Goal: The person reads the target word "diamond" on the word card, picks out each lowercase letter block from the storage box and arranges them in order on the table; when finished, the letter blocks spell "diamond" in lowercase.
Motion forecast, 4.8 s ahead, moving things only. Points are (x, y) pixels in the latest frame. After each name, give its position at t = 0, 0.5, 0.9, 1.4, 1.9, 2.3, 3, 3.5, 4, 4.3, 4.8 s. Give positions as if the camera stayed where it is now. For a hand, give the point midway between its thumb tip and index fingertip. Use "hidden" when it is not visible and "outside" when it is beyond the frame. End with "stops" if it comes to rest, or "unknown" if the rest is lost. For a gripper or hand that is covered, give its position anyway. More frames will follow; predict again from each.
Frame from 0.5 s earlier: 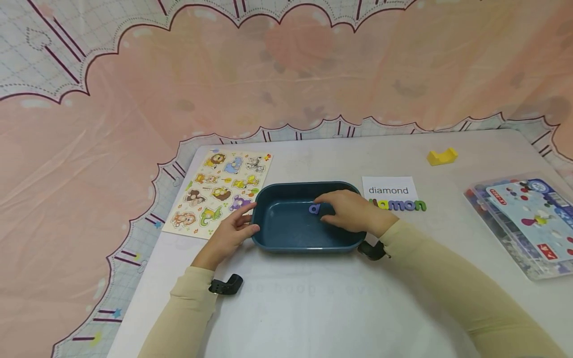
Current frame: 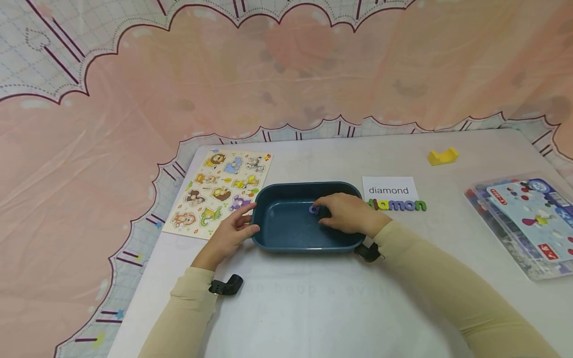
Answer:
purple lowercase letter d block: (314, 209) (314, 209) (315, 213) (318, 219) (317, 219) (317, 219) (317, 219) (320, 213) (379, 190) (413, 192) (434, 202)
right hand: (310, 214) (310, 217) (310, 219) (312, 218) (312, 219) (311, 218) (312, 217) (316, 212) (375, 190) (408, 193) (429, 200)

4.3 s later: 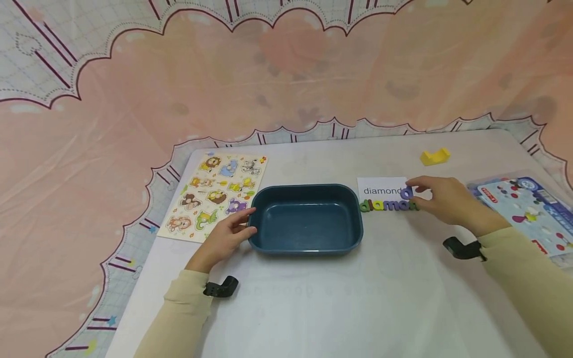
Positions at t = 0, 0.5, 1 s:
purple lowercase letter d block: (406, 192) (427, 201) hidden
right hand: (401, 192) (422, 200) unknown

